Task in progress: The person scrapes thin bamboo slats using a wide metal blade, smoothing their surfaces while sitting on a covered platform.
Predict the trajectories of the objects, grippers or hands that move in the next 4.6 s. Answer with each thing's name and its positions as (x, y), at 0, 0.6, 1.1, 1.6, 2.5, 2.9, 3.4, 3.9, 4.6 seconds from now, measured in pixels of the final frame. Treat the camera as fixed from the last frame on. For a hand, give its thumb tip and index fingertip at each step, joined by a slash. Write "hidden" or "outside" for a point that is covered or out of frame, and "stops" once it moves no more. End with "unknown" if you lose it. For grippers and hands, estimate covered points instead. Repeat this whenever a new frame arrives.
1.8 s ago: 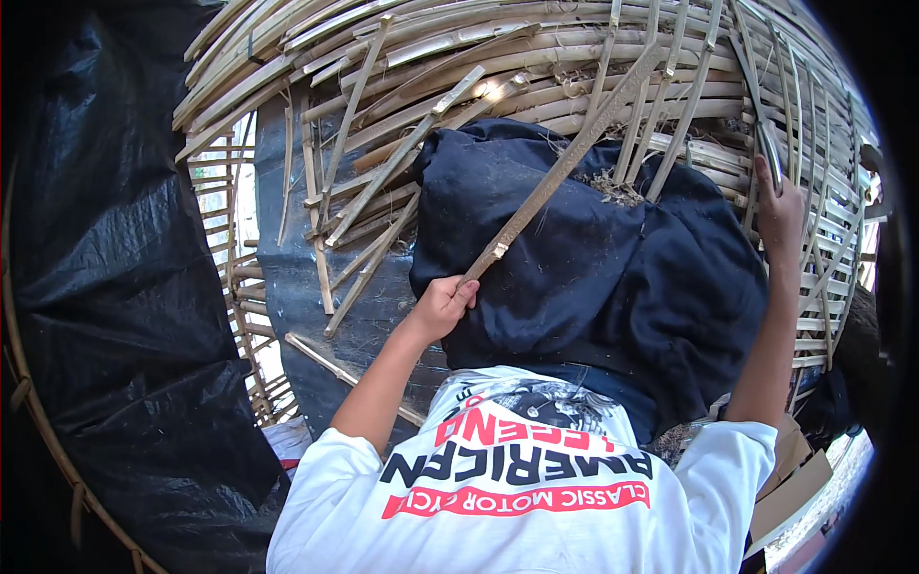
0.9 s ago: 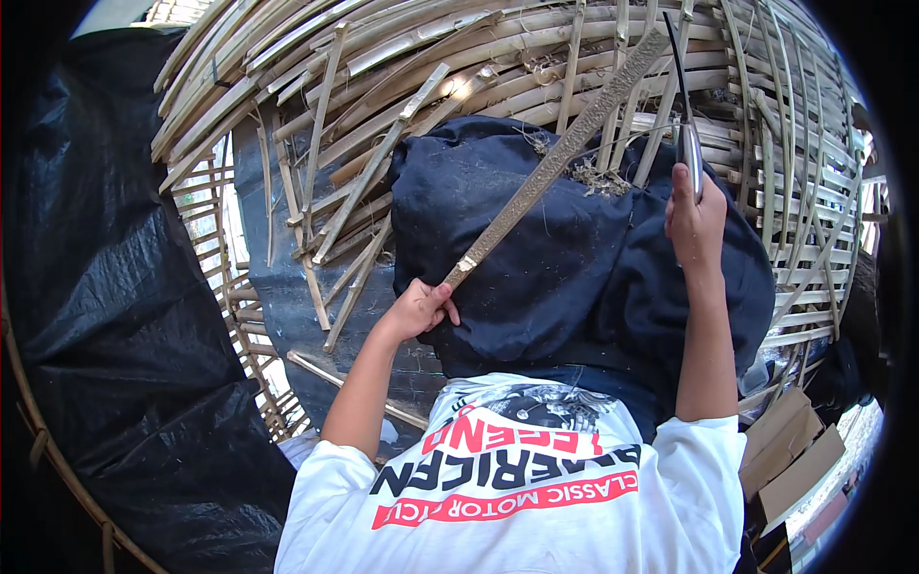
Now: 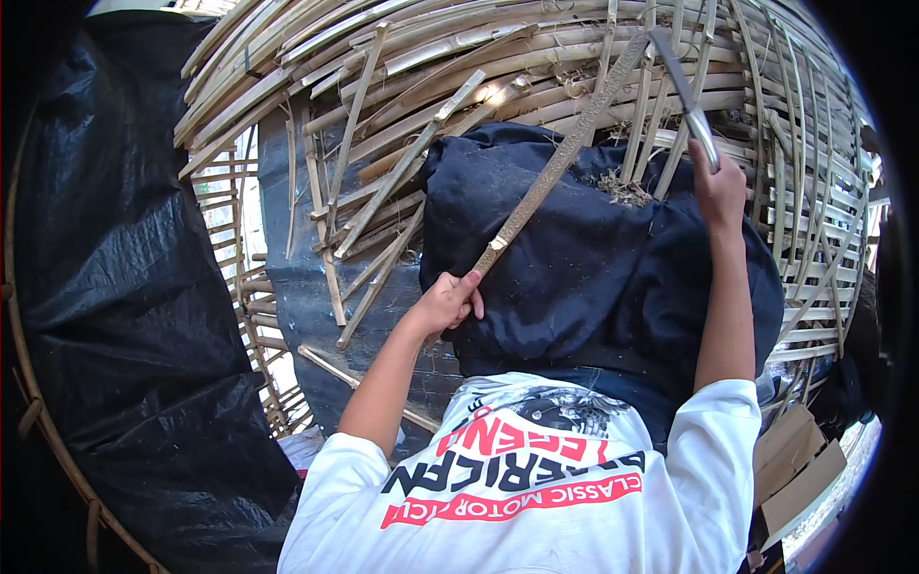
wide metal blade with silver handle: (692, 113) (547, 178) (526, 221) (614, 102) (537, 185) (522, 210) (536, 187) (551, 180) (657, 69)
thin bamboo slat: (553, 172) (533, 184) (537, 175) (535, 161) (537, 150) (533, 163) (539, 164) (541, 155) (561, 147)
left hand: (478, 270)/(477, 317) (475, 268)/(477, 314) (473, 269)/(476, 316) (476, 265)/(480, 312) (479, 269)/(477, 314) (482, 271)/(474, 310) (488, 267)/(479, 308) (486, 264)/(477, 309) (499, 251)/(485, 296)
right hand: (688, 141)/(704, 163) (572, 212)/(612, 208) (556, 244)/(597, 231) (633, 148)/(661, 156) (578, 230)/(604, 211) (557, 229)/(598, 214) (569, 214)/(616, 203) (588, 203)/(631, 185) (672, 97)/(702, 122)

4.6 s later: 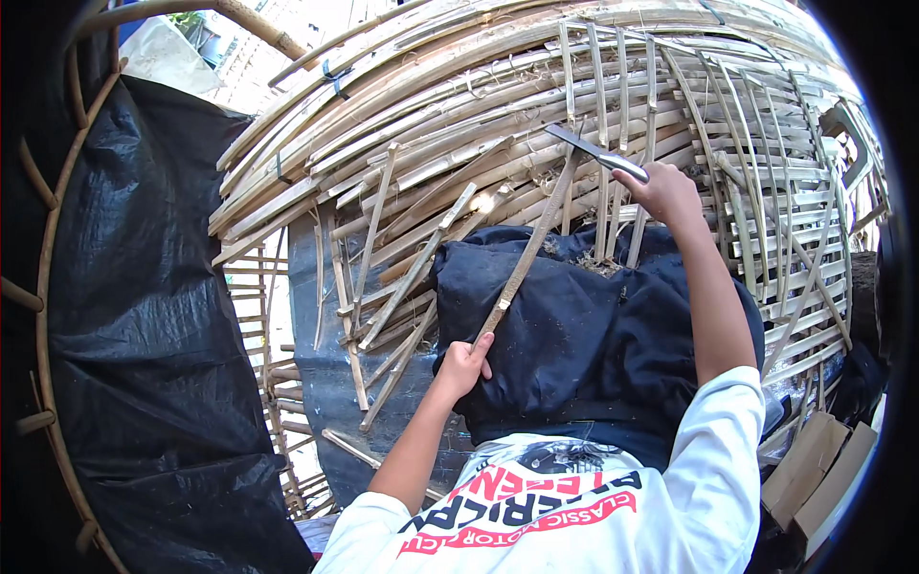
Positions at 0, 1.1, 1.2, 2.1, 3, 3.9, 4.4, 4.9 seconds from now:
wide metal blade with silver handle: (603, 155) (508, 293) (511, 286) (523, 256) (607, 178) (556, 230) (570, 196) (560, 248)
thin bamboo slat: (536, 241) (512, 253) (513, 253) (506, 266) (515, 254) (514, 262) stops
left hand: (493, 334)/(485, 374) (480, 338)/(479, 376) (481, 336)/(479, 374) (474, 337)/(481, 382) (475, 339)/(479, 386) (490, 346)/(481, 383) stops
right hand: (616, 176)/(650, 189) (535, 310)/(572, 297) (538, 300)/(574, 282) (545, 272)/(578, 263) (615, 202)/(635, 217) (584, 245)/(594, 247) (585, 232)/(599, 232) (579, 282)/(595, 271)

